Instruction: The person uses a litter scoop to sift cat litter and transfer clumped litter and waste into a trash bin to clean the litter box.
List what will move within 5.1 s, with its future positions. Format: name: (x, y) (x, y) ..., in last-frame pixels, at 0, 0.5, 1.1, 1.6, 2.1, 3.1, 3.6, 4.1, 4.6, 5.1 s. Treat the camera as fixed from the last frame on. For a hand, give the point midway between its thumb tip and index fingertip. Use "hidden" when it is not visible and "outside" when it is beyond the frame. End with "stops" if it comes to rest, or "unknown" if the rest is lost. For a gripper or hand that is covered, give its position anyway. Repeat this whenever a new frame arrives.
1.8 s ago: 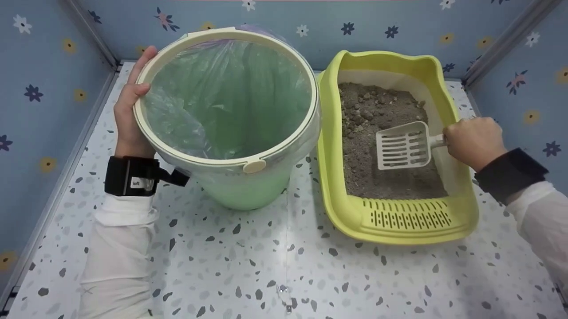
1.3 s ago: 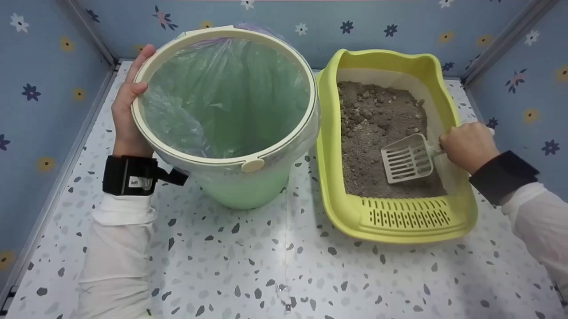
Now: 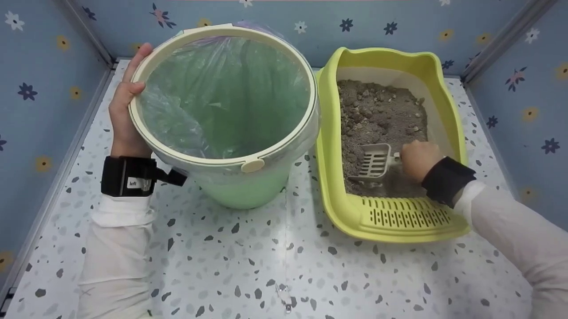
white slotted litter scoop: (374, 161) (368, 155) (363, 145) (361, 130) (361, 127) (371, 103) (384, 90) (388, 85) (385, 87) (388, 91)
right hand: (404, 156) (394, 156) (388, 145) (384, 133) (381, 134) (389, 130) (395, 123) (393, 120) (393, 120) (412, 115)

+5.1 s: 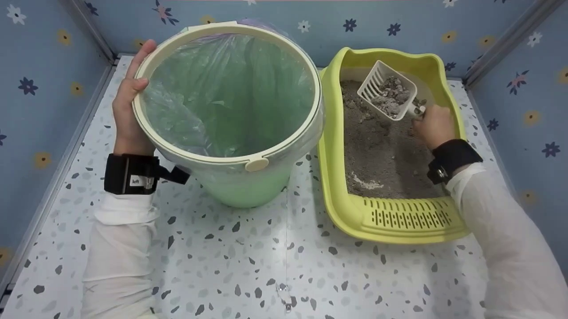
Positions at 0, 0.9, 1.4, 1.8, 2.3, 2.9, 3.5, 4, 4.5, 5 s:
white slotted litter scoop: (390, 92) (381, 109) (382, 105) (384, 108) (385, 114) (388, 112) (388, 114) (386, 120) (387, 120) (387, 110)
right hand: (415, 117) (414, 119) (410, 129) (409, 133) (406, 142) (411, 139) (424, 124) (426, 124) (426, 127) (426, 122)

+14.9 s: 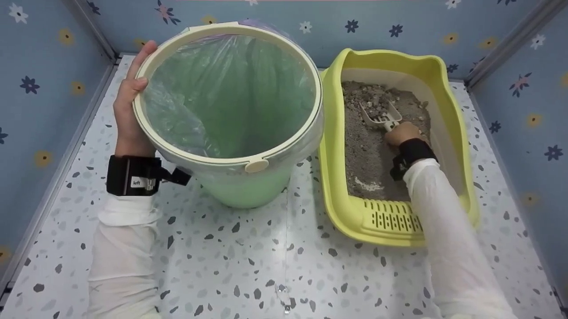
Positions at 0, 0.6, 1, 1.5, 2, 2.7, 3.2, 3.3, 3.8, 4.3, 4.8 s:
white slotted litter scoop: (381, 112) (377, 105) (380, 98) (386, 90) (391, 85) (379, 97) (374, 114) (374, 114) (376, 123) (375, 124) (381, 124)
right hand: (385, 137) (383, 133) (383, 130) (387, 126) (390, 122) (397, 126) (396, 135) (395, 136) (397, 146) (392, 154) (400, 156)

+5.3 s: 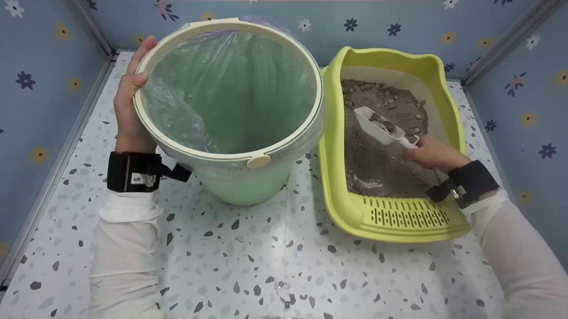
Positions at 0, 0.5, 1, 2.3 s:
right hand: (404, 155) (411, 144) (410, 135) unknown

